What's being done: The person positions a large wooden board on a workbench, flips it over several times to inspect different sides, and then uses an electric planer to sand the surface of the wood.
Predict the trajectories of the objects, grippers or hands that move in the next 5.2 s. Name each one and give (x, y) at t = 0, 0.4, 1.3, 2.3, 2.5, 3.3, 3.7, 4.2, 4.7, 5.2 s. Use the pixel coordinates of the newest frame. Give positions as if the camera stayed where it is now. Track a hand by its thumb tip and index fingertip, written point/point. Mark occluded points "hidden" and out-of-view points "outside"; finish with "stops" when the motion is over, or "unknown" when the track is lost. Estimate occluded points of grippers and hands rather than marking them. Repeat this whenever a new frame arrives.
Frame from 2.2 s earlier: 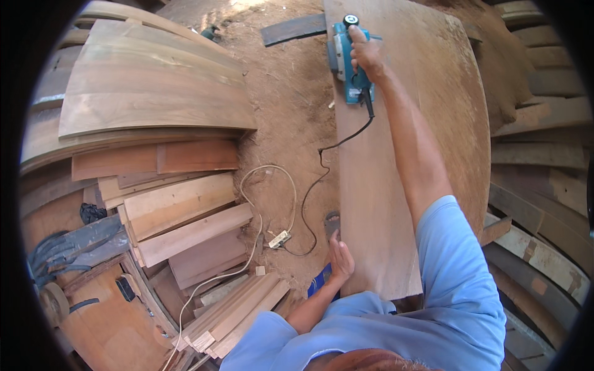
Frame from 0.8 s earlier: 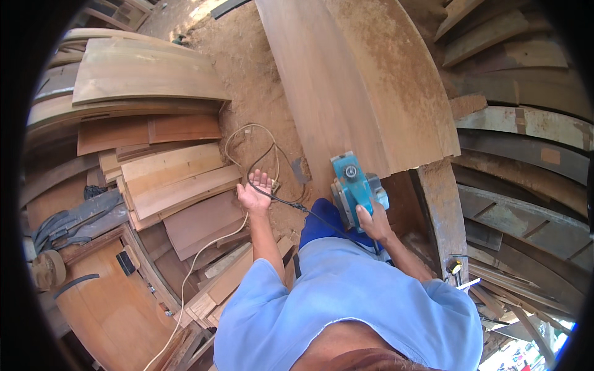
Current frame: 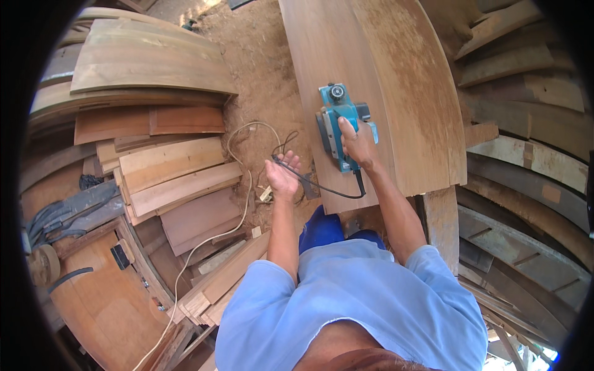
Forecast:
teal electric planer: (343, 128) (333, 83) (306, 7) (338, 70) (356, 141) (360, 174) (352, 142) (339, 93) (321, 41) (305, 5)
black planer power cord: (281, 162) (308, 141) (299, 127) (299, 127) (290, 156) (287, 191) (288, 177) (288, 142) (299, 140) (299, 140)
left hand: (264, 160)/(281, 156) (299, 146)/(307, 144) (319, 159)/(314, 156) (312, 147)/(313, 146) (272, 153)/(296, 145) (251, 180)/(267, 172) (263, 167)/(279, 161) (289, 148)/(302, 147) (317, 150)/(305, 145) (321, 155)/(312, 149)
right hand: (340, 118)/(342, 134) (326, 65)/(329, 85) outside/(303, 5) (333, 56)/(337, 73) (352, 142)/(355, 153) (358, 184)/(361, 187) (349, 144)/(352, 154) (334, 80)/(337, 99) (313, 20)/(318, 40) outside

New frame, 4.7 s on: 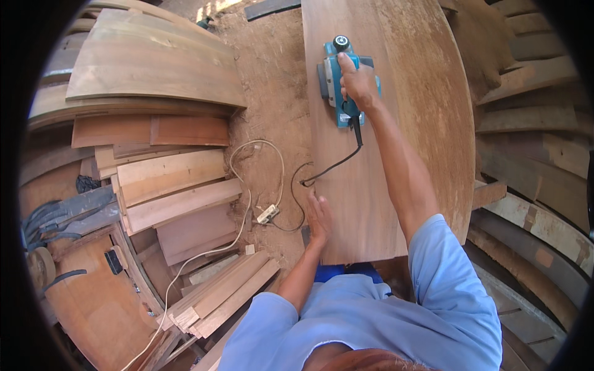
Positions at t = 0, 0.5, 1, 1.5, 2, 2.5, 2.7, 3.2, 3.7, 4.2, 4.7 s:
teal electric planer: (346, 82) (334, 29) (337, 17) (363, 148) (369, 268) (368, 207) (364, 189) (360, 120) (345, 46) (338, 12) (365, 133)
black planer power cord: (305, 183) (305, 183) (305, 183) (307, 187) (300, 258) (288, 212) (286, 200) (310, 183) (304, 151) stops
left hand: (322, 198)/(310, 188) (326, 204)/(317, 194) (329, 208)/(318, 200) (298, 181)/(321, 179) (244, 220)/(264, 214) (263, 202)/(282, 198) (271, 195)/(289, 192) (311, 187)/(306, 179) (317, 199)/(308, 187) (324, 200)/(314, 191) (308, 183)/(311, 178)
right hand: (341, 55)/(343, 80) outside/(333, 17) outside/(337, 6) (364, 132)/(364, 146) (365, 284)/(366, 278) (364, 208)/(363, 213) (361, 185)/(360, 193) (354, 99)/(355, 119) (337, 19)/(342, 43) outside/(340, 0) (367, 120)/(366, 139)

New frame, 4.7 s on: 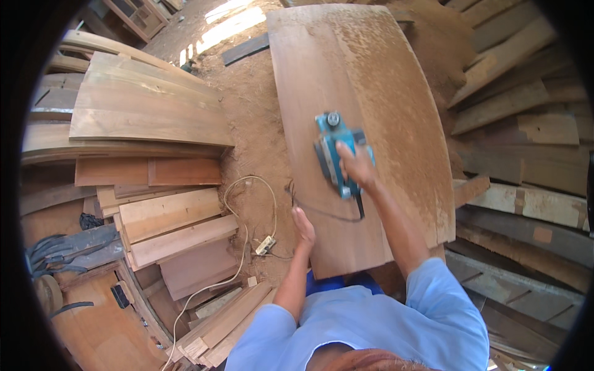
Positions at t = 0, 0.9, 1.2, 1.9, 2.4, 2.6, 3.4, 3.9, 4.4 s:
teal electric planer: (341, 155) (358, 240) (356, 219) (343, 154) (332, 102) (323, 81) (332, 87) (370, 222) (373, 272)
black planer power cord: (293, 197) (308, 232) (303, 220) (299, 206) (290, 179) (290, 179) (290, 179) (312, 224) (329, 279)
left hand: (298, 207)/(301, 203) (274, 207)/(289, 200) (279, 207)/(296, 203) (297, 207)/(298, 204) (301, 213)/(302, 211) (304, 217)/(303, 214) (313, 197)/(303, 197) (318, 216)/(305, 206) (310, 244)/(292, 239)
right hand: (340, 143)/(343, 160) (354, 248)/(359, 247) (352, 223)/(355, 227) (337, 138)/(340, 157) (325, 78)/(330, 101) (318, 56)/(322, 76) (333, 61)/(337, 76) (367, 225)/(368, 232) (372, 284)/(373, 279)

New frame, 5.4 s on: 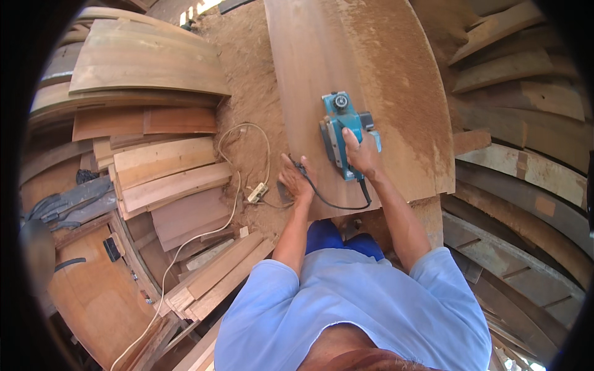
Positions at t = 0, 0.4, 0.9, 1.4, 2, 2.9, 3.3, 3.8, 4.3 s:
teal electric planer: (347, 135) (339, 93) (325, 46) (313, 13) (312, 7) (368, 211) (358, 169) (350, 121) (335, 68)
black planer power cord: (301, 168) (299, 168) (289, 164) (287, 135) (287, 135) (319, 208) (290, 185) (275, 152) (271, 87)
left hand: (304, 159)/(281, 155) (306, 162)/(282, 157) (311, 169)/(282, 164) (311, 175)/(288, 165) (312, 175)/(291, 165) (255, 160)/(274, 151) (245, 165)/(259, 153) (272, 141)/(263, 134) (297, 143)/(280, 139)
right hand: (343, 130)/(346, 143) (332, 75)/(336, 95) (319, 25)/(324, 46) outside/(314, 8) outside (365, 229)/(369, 225) (355, 176)/(359, 180) (345, 112)/(347, 125) (328, 49)/(332, 65)

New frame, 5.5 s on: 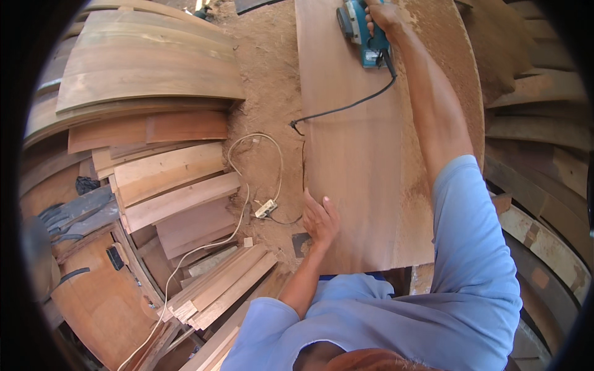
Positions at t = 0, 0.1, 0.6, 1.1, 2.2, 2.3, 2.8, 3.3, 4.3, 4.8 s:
teal electric planer: (366, 27) (368, 42) (374, 229) (359, 263) (353, 114) (352, 99) (342, 32) (344, 1) (390, 266) (391, 223)
black planer power cord: (293, 123) (293, 123) (300, 199) (292, 249) (302, 168) (308, 211) stops
left hand: (325, 200)/(305, 190) (323, 197)/(304, 187) (277, 186)/(284, 179) (253, 223)/(263, 209) (322, 182)/(298, 168) (343, 193)/(316, 173) (379, 209)/(364, 182) (381, 211)/(368, 184) (337, 251)/(325, 234) (334, 204)/(311, 189)
right hand: (360, 0)/(365, 13) (364, 11)/(368, 26) (366, 230)/(366, 230) (353, 278)/(355, 269) (347, 94)/(351, 119) (345, 76)/(349, 101) (338, 2)/(342, 25) outside (387, 282)/(386, 273) (388, 228)/(386, 227)

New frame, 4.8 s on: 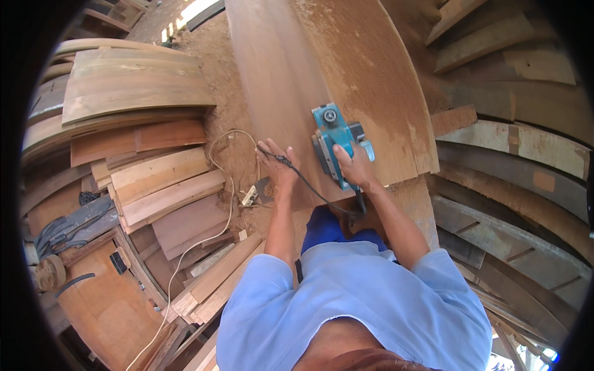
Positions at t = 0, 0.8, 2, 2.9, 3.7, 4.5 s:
teal electric planer: (339, 147) (299, 40) (347, 154) (338, 107) (348, 160) (305, 38)
left hand: (290, 151)/(267, 142) (298, 151)/(272, 140) (291, 166)/(266, 153) (295, 178)/(271, 165) (307, 178)/(282, 163) (296, 110)/(269, 97)
right hand: (335, 148)/(338, 154) (289, 21)/(299, 38) (346, 159)/(348, 160) (329, 95)/(337, 109) (346, 164)/(346, 173) (301, 23)/(305, 41)

